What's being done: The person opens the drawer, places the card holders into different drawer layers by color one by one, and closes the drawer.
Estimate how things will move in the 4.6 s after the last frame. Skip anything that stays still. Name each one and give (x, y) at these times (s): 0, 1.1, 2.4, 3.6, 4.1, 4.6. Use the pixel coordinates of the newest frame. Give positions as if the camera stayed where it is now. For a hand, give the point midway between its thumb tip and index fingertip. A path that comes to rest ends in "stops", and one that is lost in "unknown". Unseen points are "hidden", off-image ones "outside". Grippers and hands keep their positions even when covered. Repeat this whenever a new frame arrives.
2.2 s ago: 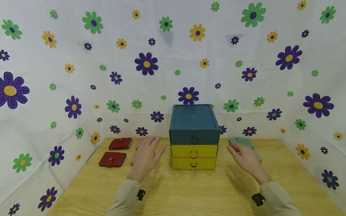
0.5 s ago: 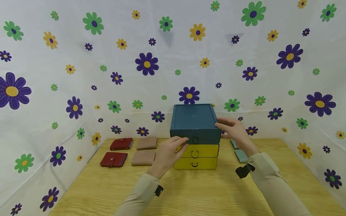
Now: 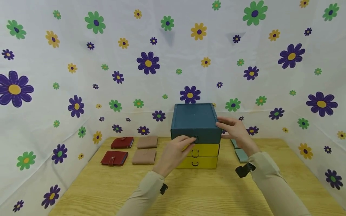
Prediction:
teal plastic drawer: (196, 136) (197, 136) (197, 138) (198, 145) (199, 149) (199, 152)
left hand: (188, 141) (190, 143) (191, 146) (193, 158) (193, 163) (193, 167)

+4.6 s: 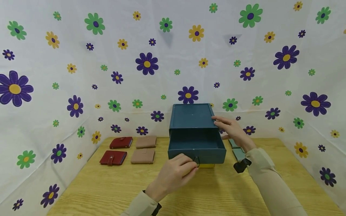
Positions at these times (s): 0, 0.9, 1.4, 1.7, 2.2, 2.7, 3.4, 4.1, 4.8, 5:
left hand: (191, 165) (192, 169) (191, 170) (191, 169) (180, 163) (166, 155) (153, 150) (145, 149) (133, 150) (130, 150)

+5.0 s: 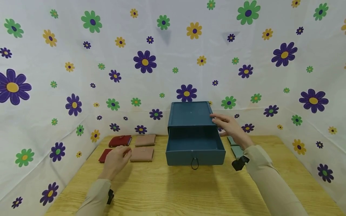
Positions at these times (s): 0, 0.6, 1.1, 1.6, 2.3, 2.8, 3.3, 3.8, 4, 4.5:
red snap card holder: (105, 155) (105, 155) (116, 155) (115, 155) (116, 155) (113, 158) (114, 157) (112, 154) (115, 152) (125, 144)
left hand: (129, 148) (119, 149) (115, 154) (113, 156) (114, 156) (112, 158) (113, 157) (115, 151) (117, 150) (123, 143)

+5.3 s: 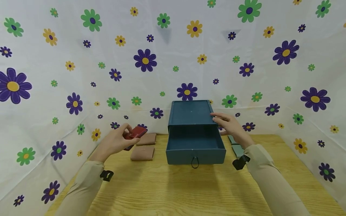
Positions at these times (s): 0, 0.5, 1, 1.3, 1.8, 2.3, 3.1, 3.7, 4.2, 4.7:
red snap card holder: (134, 135) (143, 130) (154, 129) (163, 127) (176, 129) (186, 133) (192, 142) (190, 144) stops
left hand: (133, 135) (141, 132) (151, 130) (158, 129) (171, 130) (180, 134) (186, 135) (184, 133) (179, 131) (171, 130)

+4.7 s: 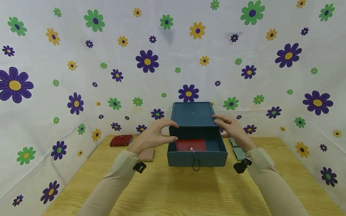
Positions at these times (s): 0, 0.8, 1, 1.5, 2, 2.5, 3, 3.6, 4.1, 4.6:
left hand: (172, 132) (156, 135) (153, 138) (144, 140) (139, 141) (133, 142) (125, 145) (124, 144) (126, 143) (128, 142)

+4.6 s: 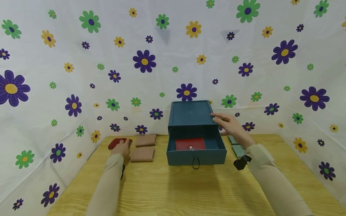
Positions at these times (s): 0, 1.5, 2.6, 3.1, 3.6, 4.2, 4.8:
red snap card holder: (119, 143) (118, 148) (117, 149) (117, 150) (117, 150) (116, 144) (120, 140)
left hand: (127, 142) (120, 153) (116, 153) (114, 152) (114, 152) (114, 147) (117, 141)

